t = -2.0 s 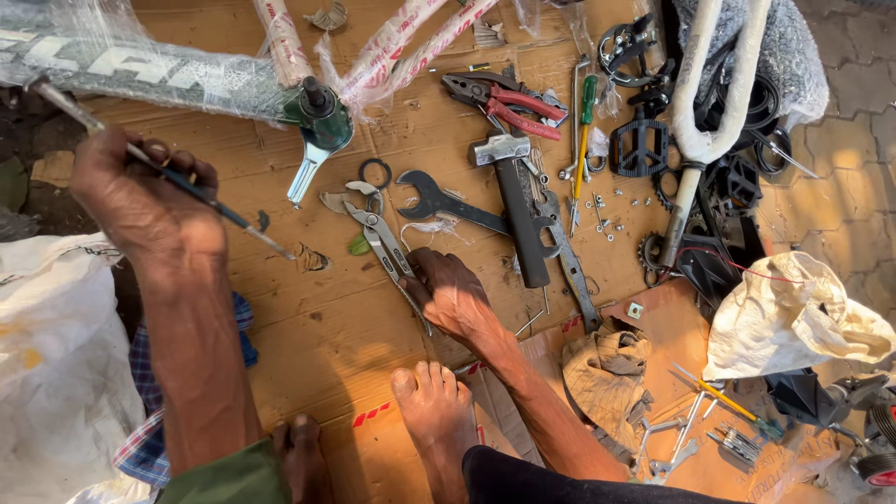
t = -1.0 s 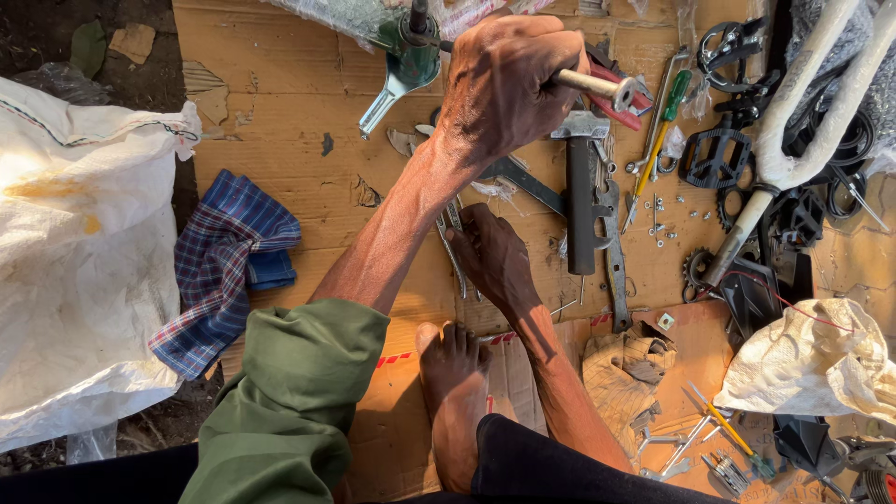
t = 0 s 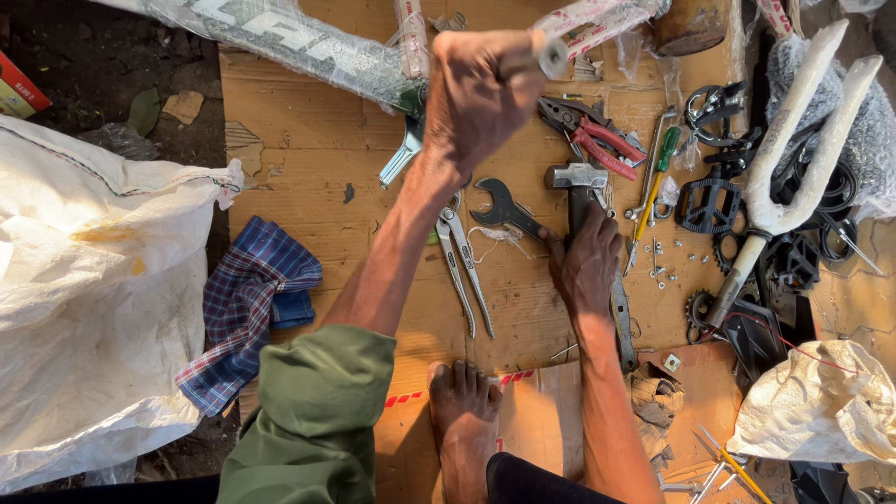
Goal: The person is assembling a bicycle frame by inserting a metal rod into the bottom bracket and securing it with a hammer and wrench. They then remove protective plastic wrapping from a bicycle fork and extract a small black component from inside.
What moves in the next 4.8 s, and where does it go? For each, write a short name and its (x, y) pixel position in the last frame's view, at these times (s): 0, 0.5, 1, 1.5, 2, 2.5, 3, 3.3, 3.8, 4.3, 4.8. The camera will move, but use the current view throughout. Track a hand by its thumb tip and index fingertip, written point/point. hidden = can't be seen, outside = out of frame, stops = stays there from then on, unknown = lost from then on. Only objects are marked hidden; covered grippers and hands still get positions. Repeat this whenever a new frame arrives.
long metal punch rod: (490, 73) (503, 119) (491, 132) (467, 160) (564, 115) (556, 122) (514, 104) (458, 86) (446, 86) (464, 107) (486, 123)
black-handled hammer: (581, 217) (604, 253) (699, 216) (763, 271) (716, 153) (683, 152) (644, 113) (602, 66) (684, 145) (731, 261) (730, 291)
left hand: (526, 60)/(526, 78) (524, 111)/(506, 129) (516, 121)/(490, 141) (486, 146)/(486, 154) (613, 106)/(598, 122) (599, 119)/(571, 122) (557, 86)/(541, 91) (496, 55)/(500, 57) (474, 26)/(464, 67) (488, 67)/(486, 68) (515, 95)/(495, 103)
right hand: (548, 232)/(594, 205) (568, 256)/(579, 249) (632, 240)/(639, 233) (681, 230)/(696, 210) (640, 120)/(666, 108) (609, 131)/(628, 128) (543, 102)/(567, 86) (488, 86)/(517, 61) (526, 122)/(571, 104) (641, 240)/(669, 247) (693, 259)/(707, 271)

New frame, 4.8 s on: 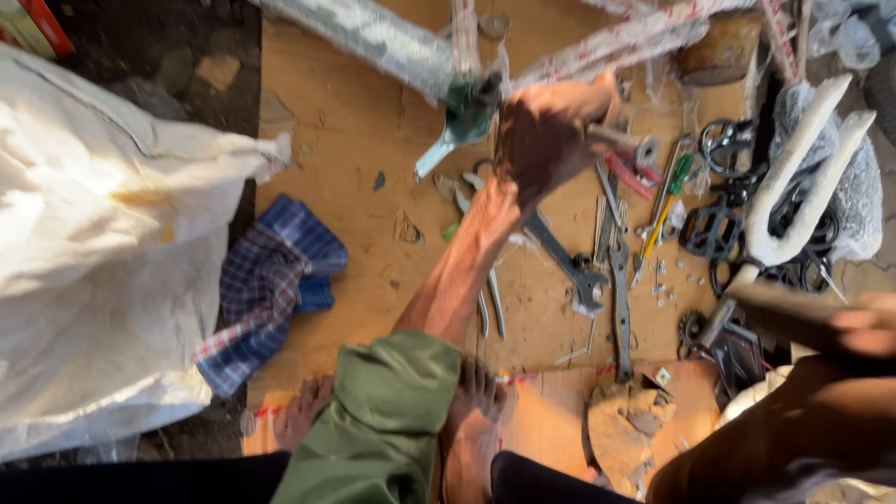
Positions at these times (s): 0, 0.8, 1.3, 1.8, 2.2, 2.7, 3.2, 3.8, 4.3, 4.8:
long metal punch rod: (577, 129) (568, 165) (513, 175) (580, 214) (612, 236) (595, 298) (587, 279) (656, 82) (592, 82) (536, 83)
black-handled hammer: (812, 325) (695, 275) (606, 261) (686, 284) (715, 295) (707, 301) (689, 267) (711, 121) (667, 115) (628, 109)
shiny wrench-shaped metal bracket: (441, 147) (441, 147) (441, 147) (441, 147) (441, 147) (432, 148) (425, 169) (430, 179) stops
left hand: (613, 104)/(593, 110) (607, 155)/(593, 152) (564, 142)/(546, 151) (596, 217)/(591, 217) (565, 235)/(514, 163) (452, 158)/(433, 162) (429, 163)/(416, 162) (647, 89)/(630, 66) (594, 68)/(577, 63) (597, 55)/(582, 57)
right hand: (848, 299)/(851, 312) (642, 271)/(648, 286) (593, 271)/(606, 268) (627, 265)/(659, 256) (697, 260)/(699, 263) (676, 279)/(678, 276) (670, 240)/(661, 244) (766, 58)/(741, 59) unknown

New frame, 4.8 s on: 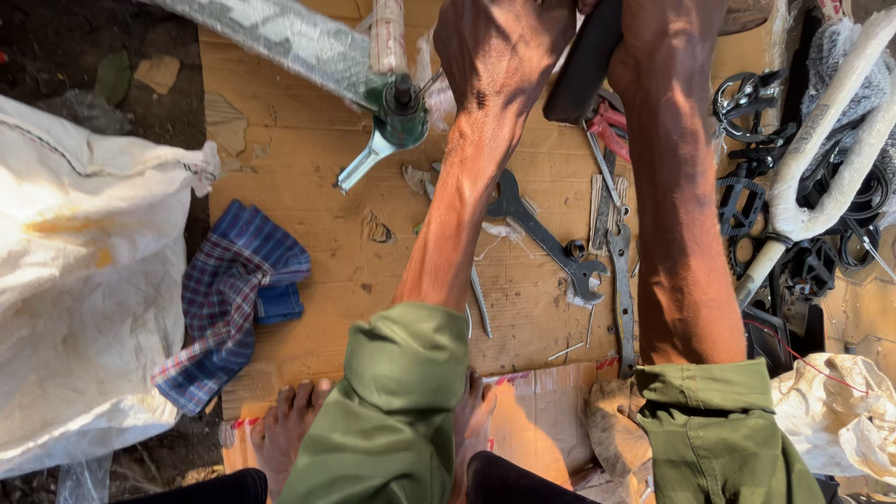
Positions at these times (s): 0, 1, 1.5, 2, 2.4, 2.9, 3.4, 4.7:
long metal punch rod: (483, 35) (503, 31) (534, 36) (528, 23) (516, 22) (504, 30) (509, 36) (431, 256)
black-handled hammer: (591, 56) (802, 43) (821, 102) (839, 82) (847, 47) (806, 16) (755, 77) (530, 275)
left hand: outside outside/(537, 5) (556, 7)/(543, 11) (546, 3)/(541, 8) outside/(540, 2) outside/(532, 4) (530, 10)/(521, 15) (370, 158)/(363, 181)
right hand: outside outside outside/(761, 10) outside outside outside (726, 10)/outside (497, 264)/(521, 250)

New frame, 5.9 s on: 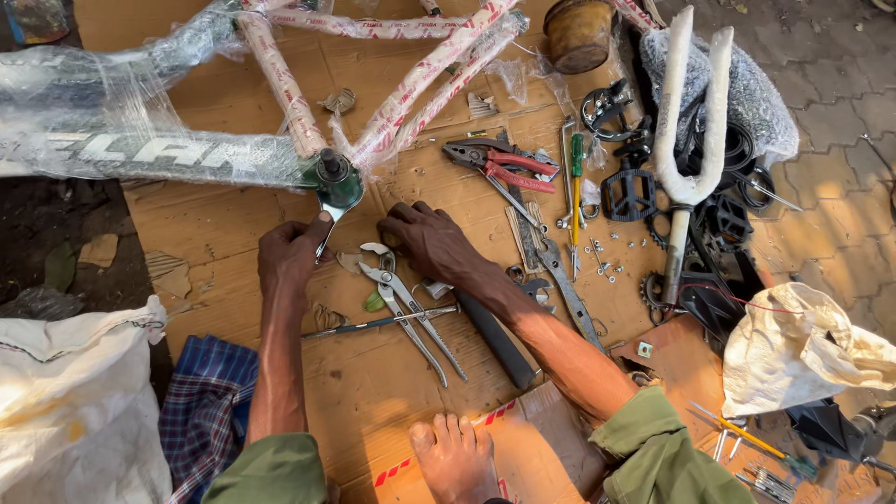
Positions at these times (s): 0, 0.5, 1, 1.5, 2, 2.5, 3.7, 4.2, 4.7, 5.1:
small black lock ring: (391, 235) (396, 225) (339, 149) (340, 156) stops
left hand: (327, 216)/(327, 239) (333, 212)/(330, 233) (334, 208)/(330, 232) (334, 208)/(331, 231) (334, 208)/(331, 230) (334, 207)/(329, 230) (334, 208)/(329, 231) (336, 210)/(328, 229) (331, 454)/(318, 444) (338, 478)/(329, 463)
right hand: (398, 250)/(382, 228) (406, 246)/(394, 225) (359, 147)/(353, 131) (345, 179)/(347, 140) (343, 177)/(339, 137) (338, 181)/(343, 143) (318, 182)/(346, 143) (328, 180)/(338, 140) (320, 186)/(338, 143) (321, 181)/(334, 142)

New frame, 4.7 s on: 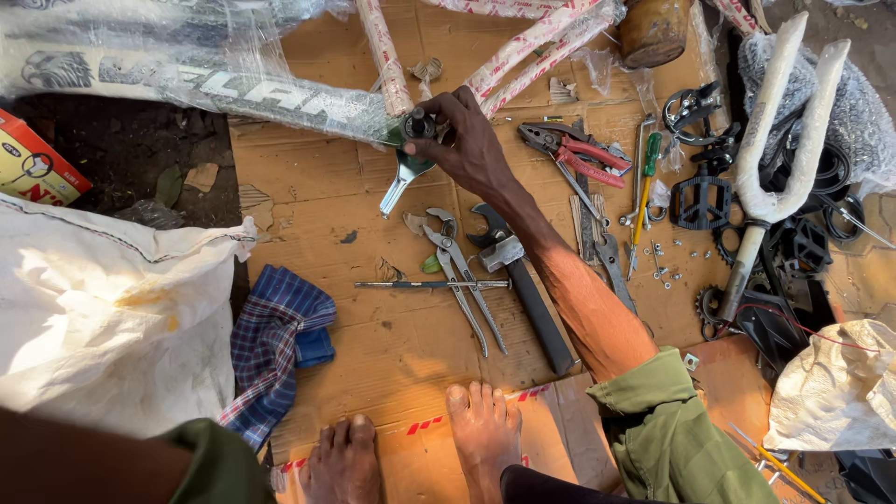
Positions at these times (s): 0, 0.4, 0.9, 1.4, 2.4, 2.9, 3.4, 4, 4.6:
left hand: (370, 403)/(358, 392) (368, 430)/(361, 415) (367, 429)/(361, 418) (368, 437)/(363, 416) (374, 424)/(361, 405) (374, 424)/(359, 394) (377, 417)/(359, 391) (381, 406)/(359, 377) (376, 401)/(358, 390)

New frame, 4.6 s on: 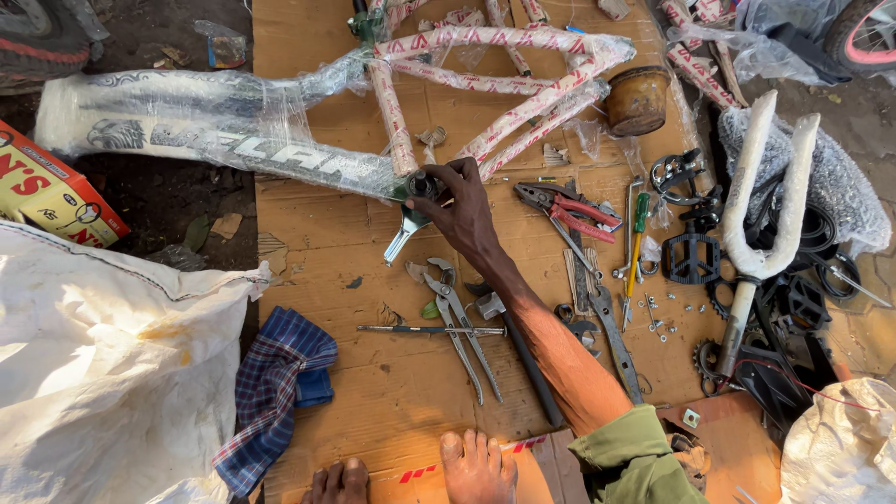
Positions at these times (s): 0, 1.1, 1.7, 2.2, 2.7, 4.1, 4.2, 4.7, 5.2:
left hand: (370, 453)/(353, 440) (362, 483)/(351, 458) (411, 452)/(401, 442) (512, 440)/(501, 436) (504, 439)/(492, 443) (402, 249)/(400, 255) stops
right hand: (407, 206)/(422, 173) (404, 205)/(424, 165) (404, 203)/(424, 172) (413, 207)/(415, 159) (414, 197)/(416, 195) (425, 208)/(419, 190) (425, 206)/(420, 188) (405, 206)/(427, 184) (426, 206)/(429, 179)

